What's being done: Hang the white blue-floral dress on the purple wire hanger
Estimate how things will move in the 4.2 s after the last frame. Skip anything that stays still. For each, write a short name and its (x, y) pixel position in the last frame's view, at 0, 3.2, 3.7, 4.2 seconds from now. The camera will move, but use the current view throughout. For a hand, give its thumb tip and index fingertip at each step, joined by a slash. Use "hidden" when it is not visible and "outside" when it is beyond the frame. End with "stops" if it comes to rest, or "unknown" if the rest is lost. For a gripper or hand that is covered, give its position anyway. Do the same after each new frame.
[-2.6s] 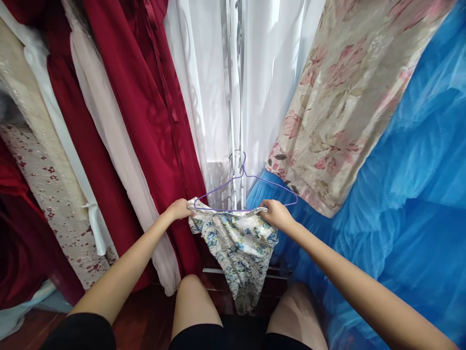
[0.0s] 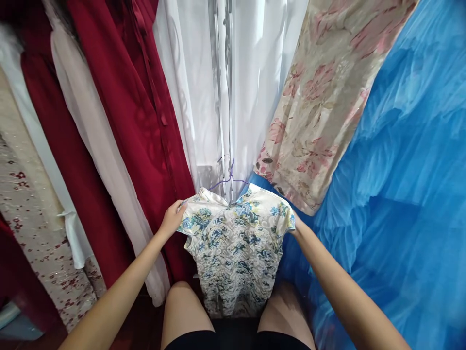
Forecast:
white blue-floral dress: (236, 248) (225, 247) (227, 246) (224, 241)
purple wire hanger: (232, 185) (222, 209) stops
left hand: (188, 203)/(189, 206) (205, 253)/(217, 243) (234, 272)/(234, 267) (234, 268)/(239, 261)
right hand: (272, 197)/(262, 206) (236, 256)/(238, 271) (233, 264)/(231, 273) (224, 206)/(226, 212)

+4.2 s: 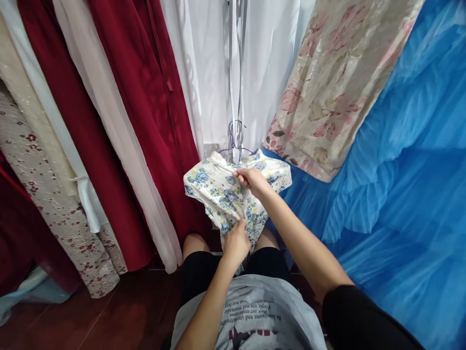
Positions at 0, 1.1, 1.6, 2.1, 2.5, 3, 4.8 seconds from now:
white blue-floral dress: (234, 206) (232, 202) (245, 215) (241, 238) (275, 244) (255, 208) (239, 199)
purple wire hanger: (236, 153) (236, 153) (236, 153) (236, 153) (236, 153) (236, 153) (215, 140)
left hand: (245, 234)/(249, 228) (182, 148)/(187, 157) (214, 209)/(215, 209) (243, 199)/(245, 193) (256, 243)/(249, 249) (239, 213)/(230, 215) (206, 140)/(198, 152)
right hand: (235, 169)/(237, 176) (233, 189)/(231, 198) (255, 205)/(256, 211) (250, 207)/(237, 218) (296, 210)/(286, 209) (267, 154)/(269, 154) (261, 134)/(259, 143)

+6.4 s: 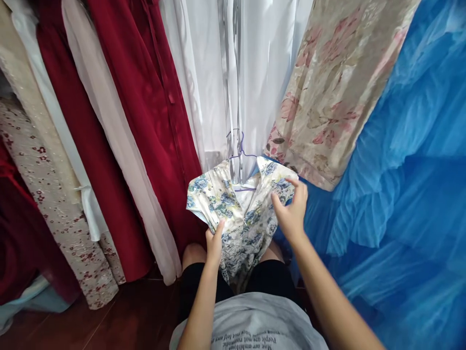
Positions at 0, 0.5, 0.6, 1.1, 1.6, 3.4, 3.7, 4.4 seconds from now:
white blue-floral dress: (242, 216) (240, 216) (240, 216) (241, 215) (246, 213) (245, 219) (258, 227) (242, 257)
left hand: (223, 221)/(220, 217) (229, 227)/(226, 222) (230, 227)/(226, 222) (237, 232)/(232, 221) (249, 239)/(246, 234) (188, 188)/(189, 192) (210, 208)/(211, 213) (249, 219)/(251, 204)
right hand: (275, 196)/(283, 185) (238, 222)/(242, 231) (242, 223)/(246, 232) (248, 224)/(253, 232) (248, 240)/(255, 246) (239, 202)/(243, 208) (283, 218)/(284, 225) (262, 219)/(237, 235)

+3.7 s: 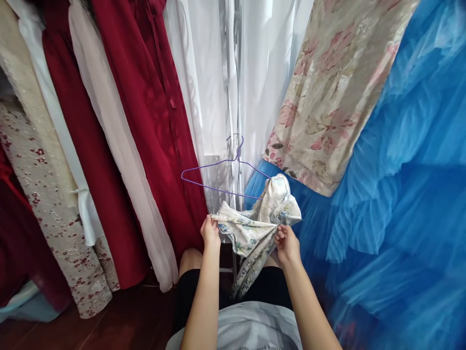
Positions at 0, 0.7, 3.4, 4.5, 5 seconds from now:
white blue-floral dress: (256, 230) (241, 261) (239, 220) hidden hidden
left hand: (208, 211)/(209, 215) (248, 222)/(249, 207) (196, 196)/(197, 190) unknown
right hand: (282, 222)/(282, 228) (261, 223)/(235, 239) (288, 179)/(283, 184) (300, 276)/(282, 276) (321, 249)/(310, 261)

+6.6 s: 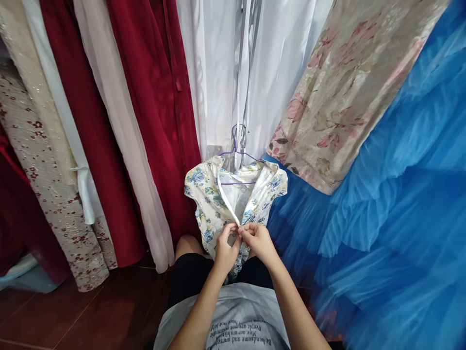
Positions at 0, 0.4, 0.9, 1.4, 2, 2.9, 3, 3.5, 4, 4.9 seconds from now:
white blue-floral dress: (236, 212) (231, 207) (234, 208) (227, 207) (243, 210) (254, 233) (256, 226) (237, 207) (232, 203) (208, 227)
purple wire hanger: (236, 162) (236, 162) (236, 162) (236, 162) (236, 162) (236, 162) (236, 162) (236, 162) (232, 154) (190, 176)
left hand: (241, 234)/(241, 229) (241, 235)/(242, 236) (238, 216)/(239, 214) (216, 147)/(218, 148) unknown
right hand: (237, 231)/(239, 236) (239, 184)/(242, 189) (242, 165)/(244, 169) (234, 182)/(233, 187) (241, 218)/(243, 220) (275, 201)/(272, 200) (287, 189)/(286, 189) (254, 162)/(256, 162) (260, 163)/(258, 162) (241, 224)/(220, 222)

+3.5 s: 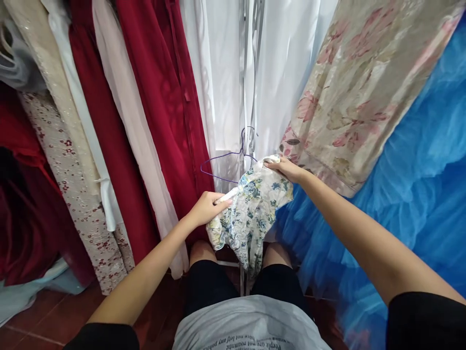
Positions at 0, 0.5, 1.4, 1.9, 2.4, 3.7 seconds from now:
white blue-floral dress: (249, 212) (244, 207) (221, 233) (211, 266) (249, 216) (254, 214)
purple wire hanger: (239, 163) (241, 159) (199, 182) (210, 210) (250, 154) (255, 165)
left hand: (231, 201)/(219, 209) (201, 179)/(201, 178) (208, 153)/(211, 160) (249, 173)/(246, 161) (213, 194)/(216, 189) (264, 239)/(265, 245)
right hand: (264, 165)/(266, 165) (271, 166)/(269, 164) (255, 234)/(232, 231) (284, 190)/(284, 203) unknown

